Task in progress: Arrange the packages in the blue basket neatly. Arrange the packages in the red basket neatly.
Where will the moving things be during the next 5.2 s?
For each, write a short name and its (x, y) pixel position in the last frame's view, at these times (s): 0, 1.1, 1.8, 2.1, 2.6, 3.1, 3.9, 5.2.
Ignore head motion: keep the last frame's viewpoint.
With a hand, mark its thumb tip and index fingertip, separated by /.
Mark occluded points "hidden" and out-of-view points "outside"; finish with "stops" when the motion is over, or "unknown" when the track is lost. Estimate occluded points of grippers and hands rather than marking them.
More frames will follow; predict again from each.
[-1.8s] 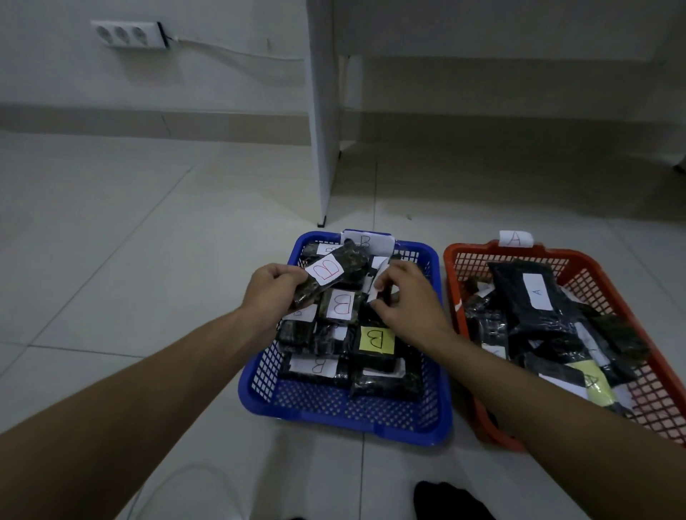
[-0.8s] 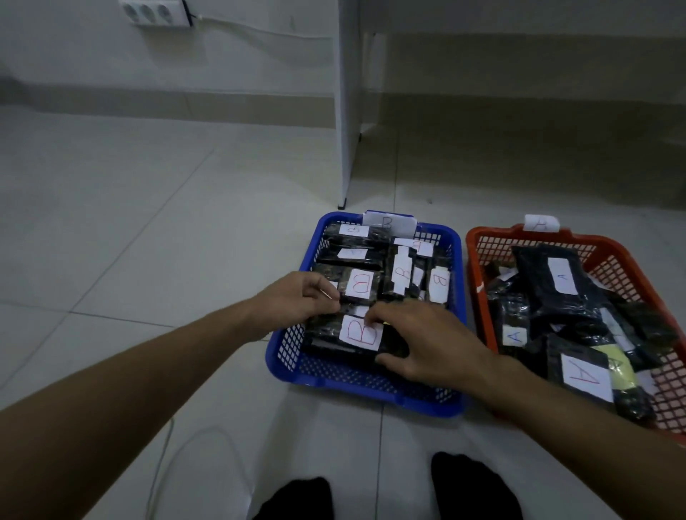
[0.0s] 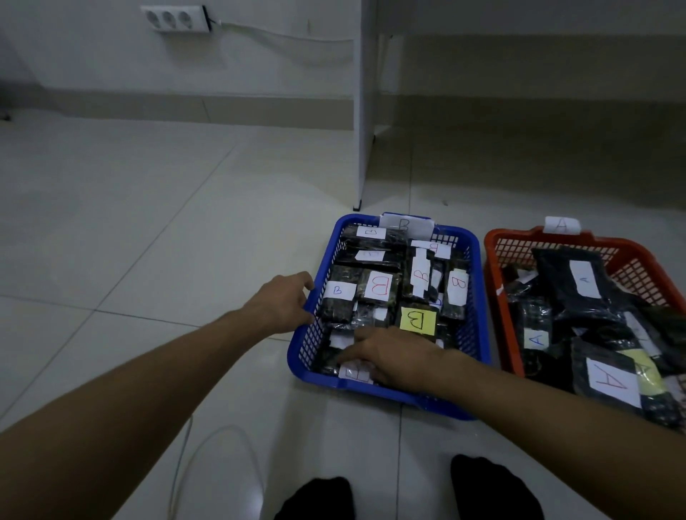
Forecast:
large black pouch with blue A label: (579, 283) (579, 283) (579, 283) (580, 285) (574, 243) (545, 214) (518, 208) (502, 207)
long black package with red A label: (643, 335) (643, 335) (643, 335) (643, 335) (643, 335) (684, 330) outside outside
slim black package with blue A label: hidden hidden hidden hidden (585, 255) (585, 255) (606, 240) (622, 286)
left hand: (313, 318)/(312, 289) (390, 284)/(393, 250) (549, 247)/(538, 240) (580, 270)/(567, 265) (564, 238)/(552, 229) (529, 210)/(514, 198) (504, 207)/(486, 191) (484, 209)/(471, 184)
right hand: (373, 367)/(337, 355) (474, 289)/(480, 272) (594, 271)/(585, 245) (594, 274)/(578, 261) (599, 244)/(595, 263) (609, 279)/(605, 283) (591, 246)/(588, 231) (522, 278)/(534, 270)

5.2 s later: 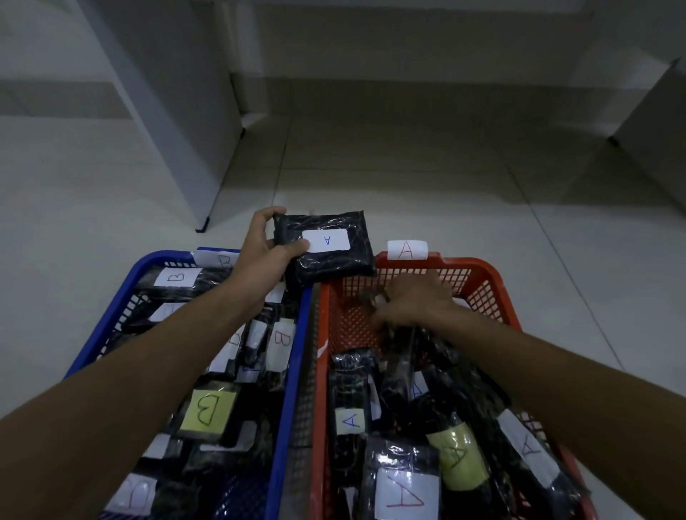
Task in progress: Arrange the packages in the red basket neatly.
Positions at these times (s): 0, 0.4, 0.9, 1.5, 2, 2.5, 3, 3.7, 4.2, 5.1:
large black pouch with blue A label: (325, 243) (366, 243) (394, 265) (422, 286) (371, 304) (355, 290) (371, 289) (388, 292) (373, 301) (374, 287)
olive package with blue A label: (375, 300) (442, 321) (427, 414) (397, 333) stops
medium black package with red A label: hidden hidden (439, 328) (439, 328) (439, 328) (439, 328) (439, 328) (439, 328) (439, 328) (430, 315)
flat black package with blue A label: hidden hidden (462, 318) (462, 318) (462, 318) (462, 318) (462, 318) (433, 296) (438, 280) (398, 282)
left hand: (307, 244)/(291, 211) (348, 243)/(332, 211) (373, 260)/(360, 227) (360, 280)/(359, 238) (334, 296)/(313, 261) (318, 281)/(306, 256) (376, 292)/(383, 250) (392, 308)/(399, 266) (409, 281)/(411, 239) (376, 308)/(390, 273)
right hand: (368, 321)/(387, 304) (433, 334)/(404, 302) (447, 434)/(406, 389) (430, 289)/(432, 276) (391, 296)/(384, 308) (368, 280)/(373, 305) (402, 326)/(396, 294) (431, 317)/(436, 284) (454, 289)/(440, 268) (422, 329)/(435, 300)

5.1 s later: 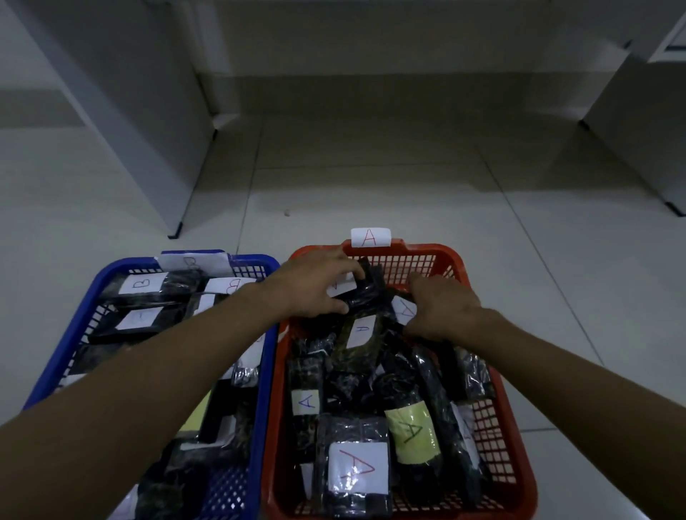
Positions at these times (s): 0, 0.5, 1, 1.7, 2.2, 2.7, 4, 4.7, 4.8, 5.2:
large black pouch with blue A label: (345, 287) (324, 296) hidden hidden hidden hidden hidden hidden hidden hidden
medium black package with red A label: (405, 311) (373, 285) (312, 322) (333, 332) (333, 332) (336, 289) (339, 259) (353, 273) (354, 278) (356, 280)
flat black package with blue A label: (370, 281) (357, 283) (344, 285) (346, 278) (414, 302) (409, 311) hidden (411, 299) stops
left hand: (352, 307)/(364, 272) (331, 229)/(340, 234) (326, 259)/(331, 250) (340, 288)/(316, 279) (357, 288)/(354, 276) (348, 247)/(346, 228) (322, 225)/(303, 214) (333, 277)/(320, 260) (337, 289)/(332, 258) (338, 300)/(348, 259)
right hand: (400, 325)/(411, 296) (366, 293)/(386, 276) (356, 279)/(369, 284) (359, 286)/(370, 274) (425, 278)/(411, 262) (413, 350)/(392, 279) (357, 292)/(365, 266) (382, 262)/(384, 272) (383, 267)/(390, 270) (400, 326)/(392, 271)

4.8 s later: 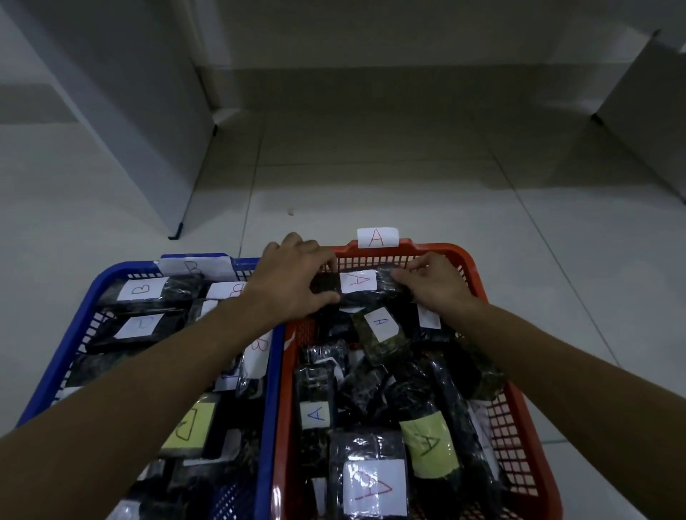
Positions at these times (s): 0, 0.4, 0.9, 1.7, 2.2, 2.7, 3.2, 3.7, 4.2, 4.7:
slim black package with blue A label: (364, 388) (364, 388) (364, 388) (364, 388) (376, 376) (387, 326) (377, 292) (366, 314) (356, 319) (369, 328)
olive package with blue A label: (382, 329) (382, 329) (382, 329) (441, 296) stops
medium black package with red A label: (361, 283) (363, 285) (363, 285) (380, 286) (371, 290) stops
small olive package with red A label: (481, 372) (481, 372) (481, 372) (481, 372) (471, 359) (462, 320) (454, 346) (454, 360) (454, 360) hidden
left hand: (343, 294)/(337, 262) (343, 306)/(353, 262) (337, 304)/(350, 259) (374, 314)/(361, 302) (385, 359)/(377, 336) (387, 334)/(391, 311) (373, 306)/(375, 281) (360, 329)/(363, 289) (342, 319)/(345, 293) (372, 325)/(376, 317)
right hand: (391, 271)/(397, 274) (408, 333)/(399, 274) (403, 317)/(403, 289) (453, 300)/(453, 277) (460, 383)/(447, 334) (440, 302)/(445, 289) (443, 336)/(419, 318) (380, 331)/(378, 294) (373, 328)/(375, 303) (419, 428)/(403, 380)

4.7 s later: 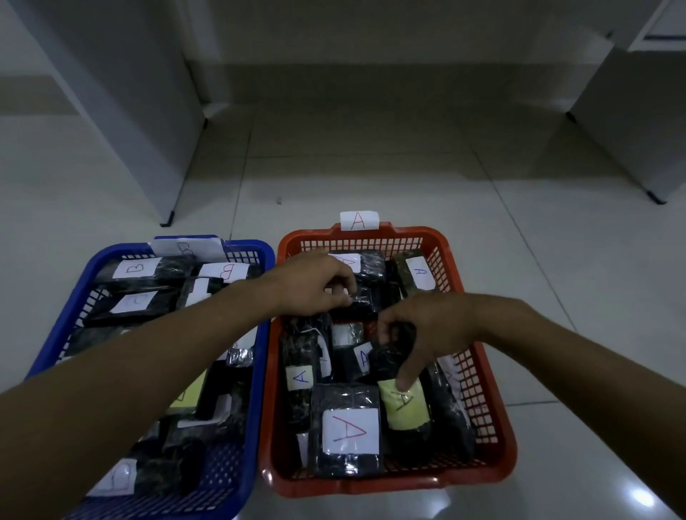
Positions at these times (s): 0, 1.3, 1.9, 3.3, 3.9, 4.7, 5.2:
long black package with red A label: (448, 405) (448, 405) (448, 405) (355, 290) (343, 284) (339, 253) (356, 248)
black package with yellow A label: (404, 403) (342, 241) (349, 235) (321, 250) (321, 249) (333, 279) (340, 283)
small olive package with red A label: hidden hidden (402, 291) (385, 304) stops
left hand: (353, 299)/(357, 293) (336, 265)/(307, 236) (346, 258)/(324, 234) (322, 266)/(287, 246) (316, 272)/(297, 239) (321, 303)/(317, 263) (366, 305)/(360, 271)
right hand: (392, 385)/(380, 347) (396, 333)/(413, 301) (373, 262)/(398, 267) (404, 270)/(404, 273) (391, 268)/(393, 272) (381, 242)/(390, 256) (431, 379)/(427, 343)

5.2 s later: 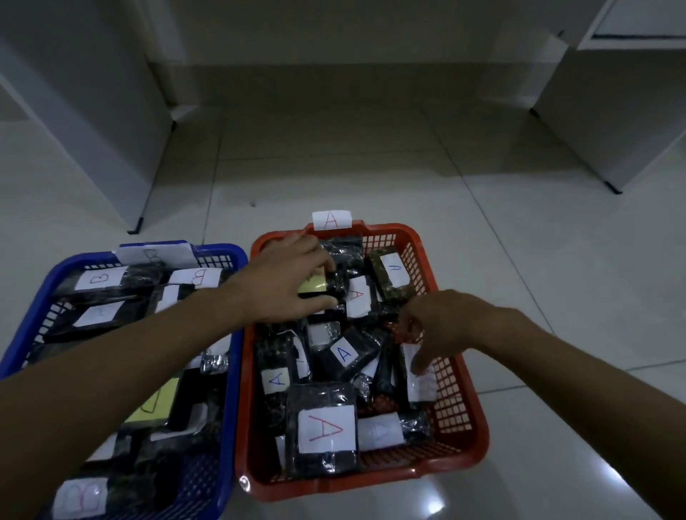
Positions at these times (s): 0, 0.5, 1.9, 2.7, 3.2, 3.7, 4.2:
small package with wide red A label: (418, 373) (431, 314) (409, 344) (407, 335) (407, 335) (406, 346) (408, 342)
tiny black package with blue A label: hidden (406, 369) (330, 334) (323, 329) (323, 329) hidden hidden
left hand: (340, 302)/(334, 269) (383, 339)/(392, 318) (328, 322)/(328, 313) (348, 297)/(348, 276) (365, 309)/(357, 279) (373, 360)/(390, 357) (369, 358)/(386, 340)
right hand: (409, 371)/(404, 336) (421, 314)/(429, 294) (369, 309)/(378, 271) (369, 286)/(359, 272) (371, 290)/(379, 271) (396, 363)/(388, 305) (411, 370)/(406, 316)

